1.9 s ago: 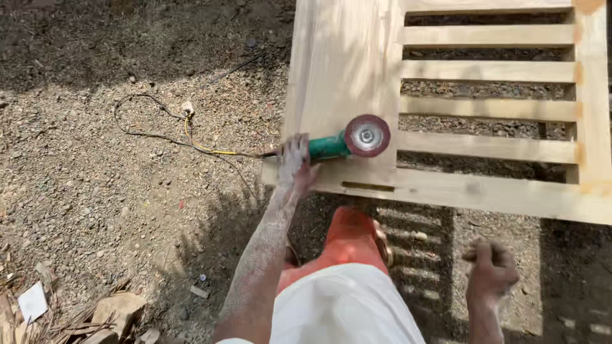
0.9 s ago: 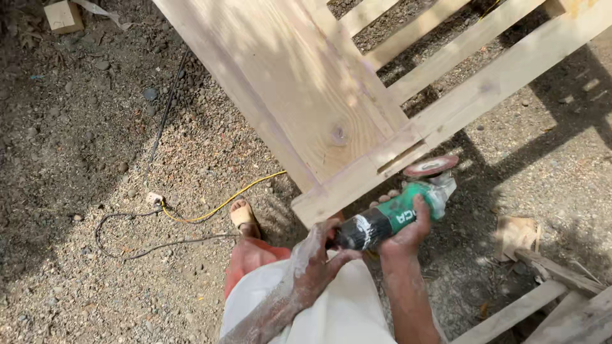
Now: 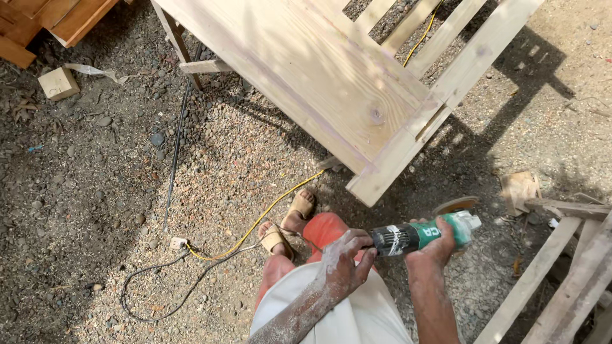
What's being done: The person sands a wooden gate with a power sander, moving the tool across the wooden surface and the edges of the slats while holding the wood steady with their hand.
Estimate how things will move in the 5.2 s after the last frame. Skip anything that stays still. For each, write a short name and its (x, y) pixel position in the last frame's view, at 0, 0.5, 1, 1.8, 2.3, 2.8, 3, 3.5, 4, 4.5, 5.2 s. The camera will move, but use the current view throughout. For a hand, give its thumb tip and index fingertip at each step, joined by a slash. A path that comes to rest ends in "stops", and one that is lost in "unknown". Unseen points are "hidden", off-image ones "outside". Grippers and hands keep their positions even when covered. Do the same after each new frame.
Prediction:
green angle grinder with sanding disc: (430, 233) (389, 182) (410, 155) (433, 123) (391, 165) (404, 173) (389, 177) (388, 171) (386, 171) (402, 181) (440, 147)
left hand: (373, 251)/(369, 239) (390, 193)/(374, 199) (428, 155)/(421, 160) (456, 115)/(450, 117) (405, 163)/(399, 165) (417, 170)/(412, 170) (403, 177)/(399, 178) (404, 170)/(401, 177) (400, 169)/(396, 175) (418, 182)/(412, 184) (459, 142)/(454, 147)
right hand: (439, 214)/(435, 213) (372, 183)/(403, 174) (401, 169)/(418, 152) (444, 123)/(446, 110) (394, 179)/(404, 148) (407, 183)/(413, 153) (392, 188)/(402, 153) (399, 183)/(399, 151) (394, 178)/(397, 146) (406, 187)/(411, 158) (443, 160)/(453, 131)

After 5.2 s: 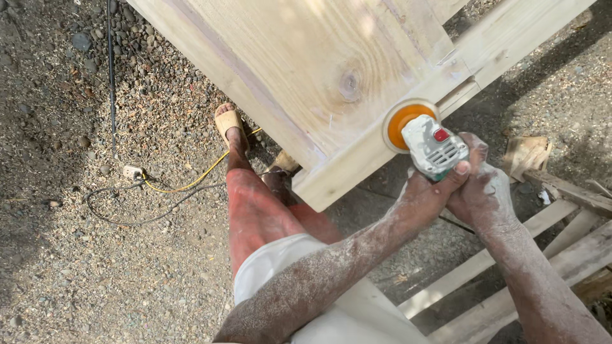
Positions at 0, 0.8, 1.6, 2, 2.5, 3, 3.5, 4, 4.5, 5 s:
green angle grinder with sanding disc: (440, 157) (399, 181) (430, 135) (502, 86) (501, 80) (426, 154) (369, 176) (411, 165) (509, 72) (353, 184)
left hand: (468, 169)/(461, 159) (424, 193)/(413, 179) (438, 182)/(415, 155) (356, 196)/(353, 159) (346, 194)/(330, 148) (296, 143)/(269, 91) (267, 100)/(228, 54) (292, 105)/(251, 52) (352, 184)/(335, 140) (379, 198)/(370, 186)
right hand: (437, 176)/(468, 135) (406, 199)/(429, 157) (421, 157)/(461, 116) (472, 110)/(538, 73) (482, 105)/(544, 62) (419, 174)/(457, 133) (368, 202)/(403, 158) (407, 190)/(445, 148) (486, 97)/(555, 66) (359, 208)/(385, 166)

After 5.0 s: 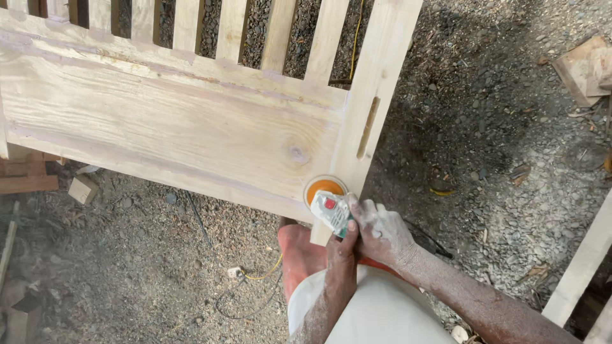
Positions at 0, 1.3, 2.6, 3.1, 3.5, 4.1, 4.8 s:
green angle grinder with sanding disc: (335, 217) (309, 130) (334, 136) (329, 181) (349, 155) (241, 138) (283, 176)
left hand: (351, 220)/(355, 210) (323, 129)/(321, 137) (348, 136)/(351, 140) (344, 181)/(349, 176) (364, 159)/(362, 156) (248, 143)/(263, 148) (287, 184)/(294, 179)
right hand: (353, 232)/(354, 190) (310, 150)/(344, 122) (340, 165)/(363, 121) (341, 206)/(355, 159) (356, 175)/(380, 141) (253, 163)/(274, 126) (274, 188)/(309, 180)

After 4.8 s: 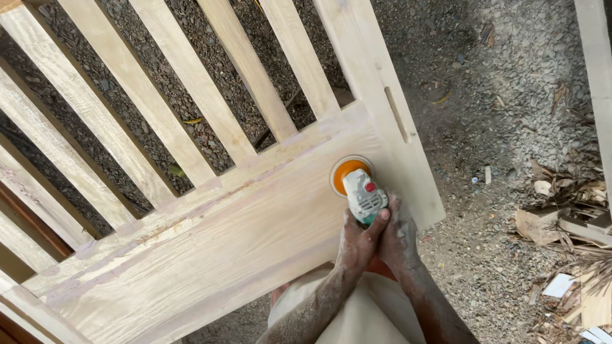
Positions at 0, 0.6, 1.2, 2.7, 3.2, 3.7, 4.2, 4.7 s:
green angle grinder with sanding disc: (367, 204) (353, 161) (333, 167) (223, 236) (330, 171) (347, 154) (344, 170) (343, 183)
left hand: (387, 210)/(376, 199) (367, 168)/(359, 163) (350, 173)/(342, 165) (232, 242)/(248, 230) (344, 176)/(340, 166) (364, 160)/(354, 157) (364, 170)/(355, 167) (370, 183)/(361, 181)
right hand: (366, 219)/(387, 189) (348, 177)/(370, 149) (341, 179)/(352, 151) (240, 251)/(242, 210) (333, 186)/(352, 154) (347, 175)/(369, 142) (352, 188)/(369, 149) (354, 204)/(369, 163)

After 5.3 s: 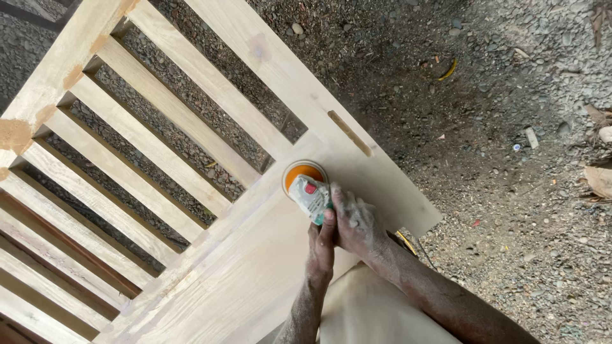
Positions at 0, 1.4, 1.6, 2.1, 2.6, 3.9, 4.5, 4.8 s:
green angle grinder with sanding disc: (315, 204) (275, 240) (277, 242) (339, 179) (258, 258) (267, 237) (246, 258) (273, 223)
left hand: (326, 210)/(331, 202) (282, 245)/(296, 230) (288, 247)/(303, 236) (348, 194)/(345, 193) (265, 262)/(282, 251) (264, 252)/(274, 229) (241, 273)/(256, 249) (270, 242)/(274, 226)
right hand: (329, 221)/(336, 182) (293, 251)/(296, 214) (296, 252)/(293, 216) (332, 198)/(358, 176) (274, 270)/(275, 233) (271, 250)/(278, 216) (253, 263)/(254, 238) (273, 238)/(284, 209)

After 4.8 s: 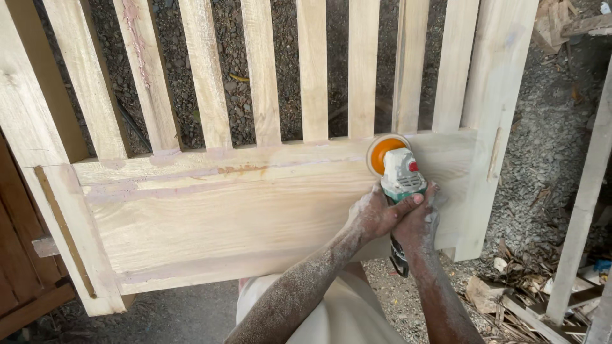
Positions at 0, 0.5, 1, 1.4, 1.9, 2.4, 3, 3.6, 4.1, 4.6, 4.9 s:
green angle grinder with sanding disc: (403, 183) (383, 172) (337, 188) (381, 197) (399, 195) (394, 202) (423, 201) (463, 187) (406, 210) (429, 202) (463, 209)
left hand: (422, 199)/(382, 186) (401, 184)/(383, 174) (351, 200)/(341, 189) (396, 211)/(367, 200) (413, 216)/(377, 206) (408, 217)/(384, 206) (443, 217)/(406, 204) (395, 205)/(388, 178) (338, 195)/(305, 157) (383, 209)/(373, 167) (330, 202)/(295, 162)
right hand: (386, 196)/(419, 179) (370, 186)/(404, 160) (331, 204)/(356, 175) (372, 213)/(408, 192) (378, 208)/(413, 193) (383, 213)/(414, 195) (409, 217)/(442, 201) (446, 202)/(484, 191) (401, 228)/(434, 200) (418, 221)/(457, 196) (447, 225)/(484, 209)

